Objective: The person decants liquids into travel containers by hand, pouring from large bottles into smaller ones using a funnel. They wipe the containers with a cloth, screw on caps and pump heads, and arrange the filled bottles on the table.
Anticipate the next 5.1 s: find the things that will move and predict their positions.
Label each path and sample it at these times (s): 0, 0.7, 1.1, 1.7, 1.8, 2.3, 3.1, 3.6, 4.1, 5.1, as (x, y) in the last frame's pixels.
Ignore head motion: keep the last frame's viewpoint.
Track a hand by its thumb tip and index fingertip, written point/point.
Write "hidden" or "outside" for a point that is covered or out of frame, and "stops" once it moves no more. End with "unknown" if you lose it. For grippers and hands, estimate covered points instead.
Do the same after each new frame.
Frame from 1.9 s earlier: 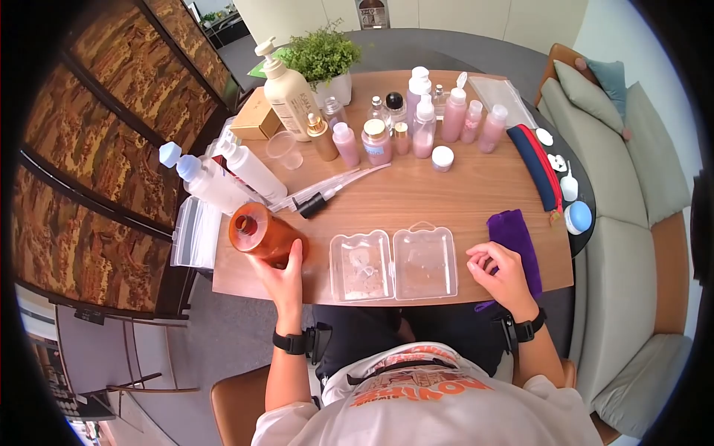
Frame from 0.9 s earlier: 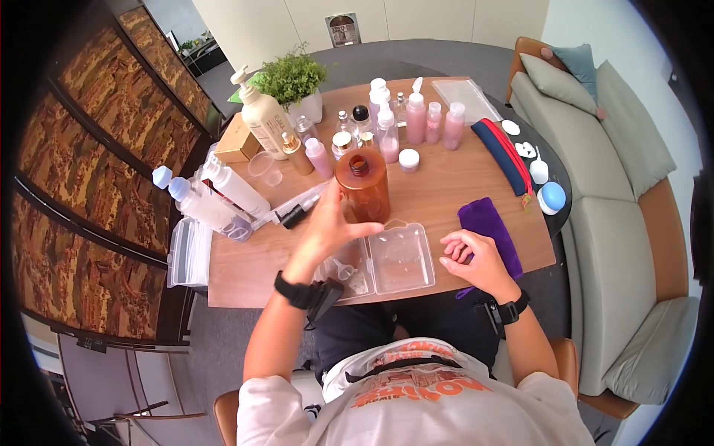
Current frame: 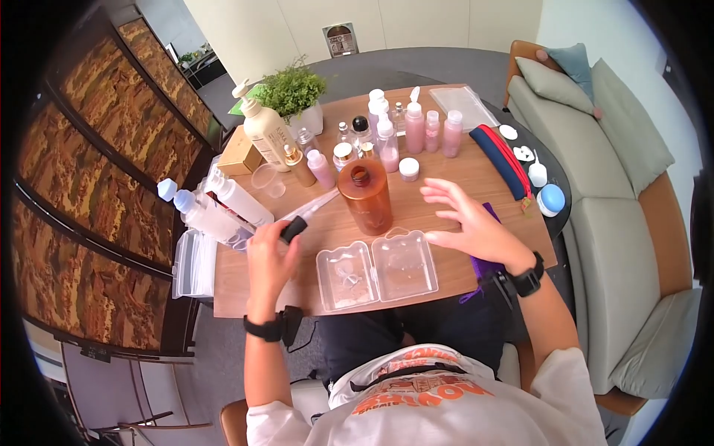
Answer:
black pump head: (292, 230) (256, 123) (354, 149) (352, 154) (351, 155) (355, 163) (354, 161) (359, 159) stops
left hand: (295, 238)/(286, 224) (274, 118)/(261, 103) (370, 156)/(355, 143) (374, 165)/(359, 112) (378, 161)/(333, 118) (364, 195)/(344, 165) (367, 192)/(348, 178) (363, 178)/(346, 162) (374, 181)/(348, 167) (371, 170)/(350, 175)
right hand: (427, 239)/(428, 182) (359, 212)/(372, 151) (350, 207)/(360, 157) stops

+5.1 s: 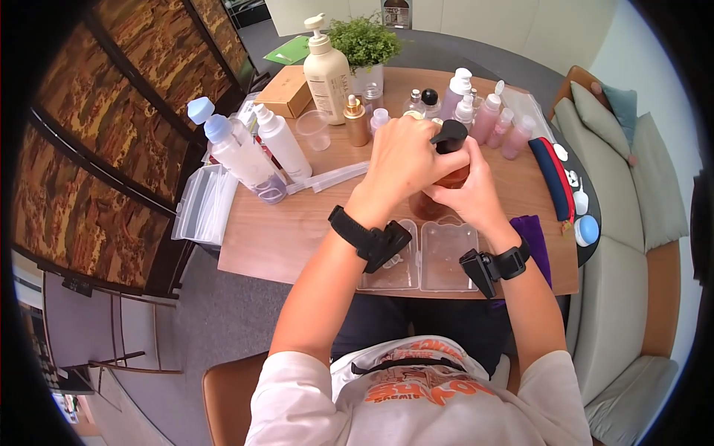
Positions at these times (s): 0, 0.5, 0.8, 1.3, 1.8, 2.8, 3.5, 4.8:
large amber bottle: (440, 185) (441, 179) (380, 122) (322, 130) (329, 138) stops
black pump head: (450, 136) (452, 138) (387, 75) (311, 86) (315, 95) stops
wrapped plastic pipettes: (335, 176) (335, 176) (335, 176) (335, 176) (335, 176) (350, 187) (336, 196) hidden
left hand: (461, 151)/(433, 149) (407, 202)/(366, 198) (306, 215)/(290, 229) (287, 211)/(283, 232) (287, 213)/(282, 226) (340, 210)/(331, 196) (325, 222)/(311, 198) (211, 212)/(195, 205)
right hand: (424, 188)/(445, 136) (430, 187)/(447, 136) (357, 138)/(387, 77) (295, 134)/(325, 87) (301, 144)/(332, 88) (543, 288)/(556, 271) (539, 255)/(549, 237) (536, 255)/(541, 246)

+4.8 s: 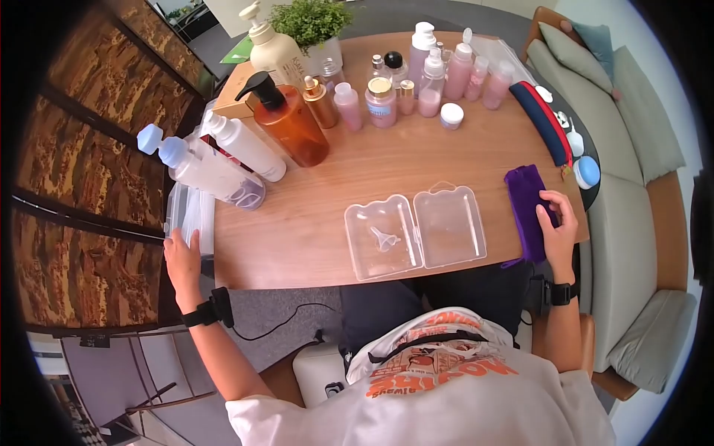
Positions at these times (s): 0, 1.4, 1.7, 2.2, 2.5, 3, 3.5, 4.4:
purple cloth: (529, 212) (518, 159) (527, 184) (528, 180) (535, 140) (565, 189) (530, 159) (524, 223)
navy pouch with red zipper: (542, 123) (542, 123) (542, 123) (560, 141) (602, 224) (610, 272) (626, 271) (577, 169)
left hand: (195, 233)/(178, 231) (495, 290)/(498, 271) (532, 284)/(540, 262) (540, 184)/(519, 172) (541, 156)/(531, 132) (557, 204)/(566, 181) (532, 175)/(532, 149) (527, 242)/(525, 216)
right hand: (540, 208)/(543, 197) (522, 148)/(520, 137) (544, 144)/(550, 122) (560, 158)/(570, 133) (600, 246)/(612, 218) (607, 291)/(610, 267) (626, 290)/(612, 266) (547, 188)/(561, 158)

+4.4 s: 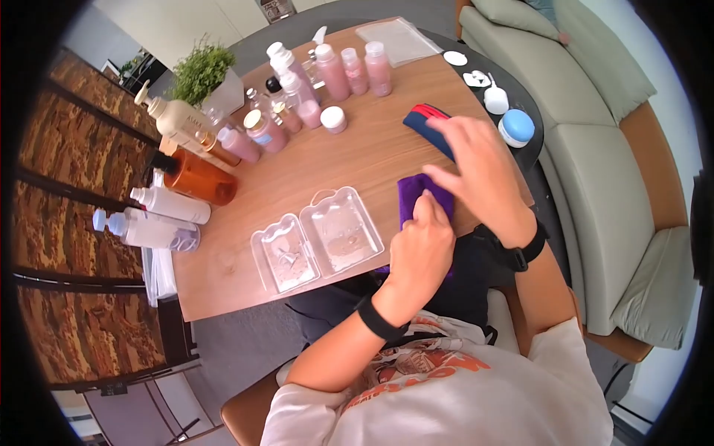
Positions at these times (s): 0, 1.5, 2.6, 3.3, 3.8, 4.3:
purple cloth: (425, 210) (338, 239) (335, 278) (294, 244) (278, 237) (234, 234)
navy pouch with red zipper: (437, 134) (453, 148) stops
clear case half with handle: (341, 231) (391, 190) stops
clear case half with small funnel: (284, 255) (284, 255) (283, 258) (275, 178) (321, 173) (318, 238)
left hand: (436, 229)/(425, 202) (352, 256)/(337, 229) (359, 281)/(355, 280) (301, 248)/(286, 225) (291, 244)/(276, 218) (240, 238)/(227, 219)
right hand: (432, 165)/(435, 126) (411, 146)/(399, 144) (316, 277)/(278, 249) (305, 211)/(263, 167) (359, 213)/(317, 159) (352, 279)/(311, 228)

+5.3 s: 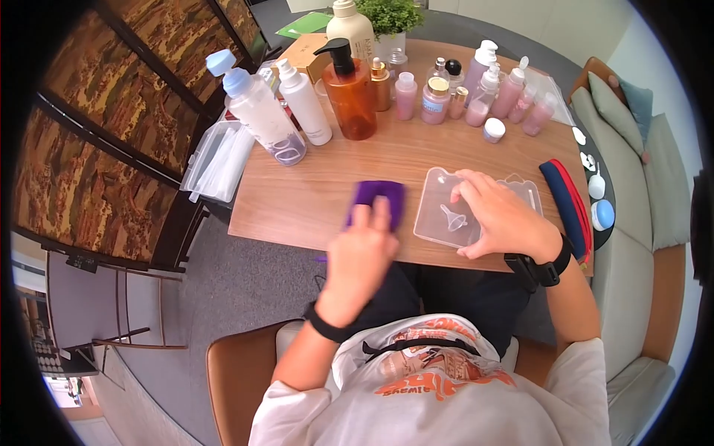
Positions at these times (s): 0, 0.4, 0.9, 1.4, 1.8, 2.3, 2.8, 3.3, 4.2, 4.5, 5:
purple cloth: (375, 214) (258, 225) (276, 242) (269, 232) (281, 231) (278, 220) (590, 269) (589, 258) (600, 260) (591, 254) (582, 250)
navy pouch with red zipper: (569, 209) (569, 209) (569, 209) (566, 203) (577, 174) (570, 161) stops
clear case half with small funnel: (451, 210) (447, 211) (407, 207) stops
left hand: (382, 235)/(377, 202) (268, 235)/(255, 208) (281, 239)/(269, 219) (267, 218)/(266, 212) (279, 219)/(275, 208) (276, 211)/(277, 203) (601, 270)/(600, 250) (578, 266)/(586, 237) (605, 251)/(594, 219) (596, 245)/(586, 207) (573, 309)/(582, 274)
right hand: (468, 250)/(463, 201) (464, 250)/(459, 202) (427, 249)/(419, 186) (577, 239)/(589, 219) (592, 194)/(602, 178) (592, 187)/(606, 168) (609, 283)/(612, 272) (600, 258)/(612, 246) (617, 255)/(613, 239) (603, 232)/(598, 220) (593, 221)/(597, 206)

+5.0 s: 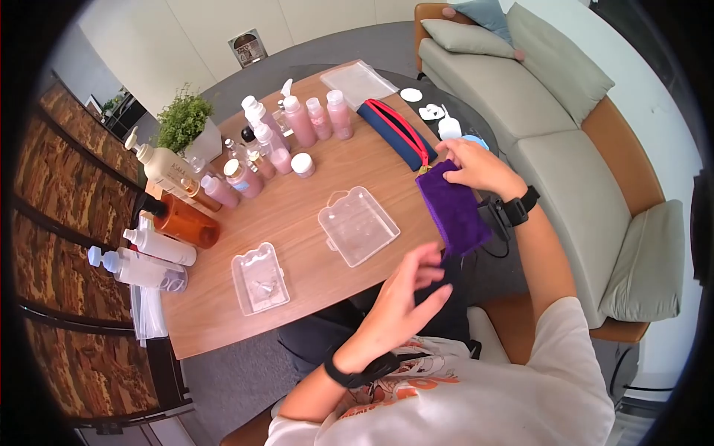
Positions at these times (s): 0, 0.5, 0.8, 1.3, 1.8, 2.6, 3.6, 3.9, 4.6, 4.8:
purple cloth: (453, 209) (451, 209) (451, 209) (451, 209) (447, 206) (438, 191) stops
navy pouch with red zipper: (397, 134) (394, 132) (399, 101) (376, 111) stops
clear case half with handle: (358, 226) (358, 226) (358, 226) (358, 226) (358, 226) (342, 241) (323, 267) stops
clear case half with small funnel: (260, 279) (260, 279) (260, 279) (260, 279) (260, 279) (264, 280) (276, 289) stops
left hand: (446, 288)/(437, 247) (348, 351)/(346, 336) (344, 355)/(344, 340) (346, 353)/(344, 337) (321, 350)/(319, 333) (239, 292)/(235, 287) (250, 302)/(246, 296) (235, 298)/(228, 293) (205, 273)/(221, 276) (207, 272)/(222, 276)
right hand: (446, 173)/(443, 154) (401, 141)/(407, 130) (409, 100)/(418, 96) (418, 168)/(409, 155) (424, 181)/(416, 172) (364, 232)/(354, 211) (345, 263)/(337, 234) (339, 271)/(340, 235) (317, 173)/(313, 145) (301, 175)/(302, 154)

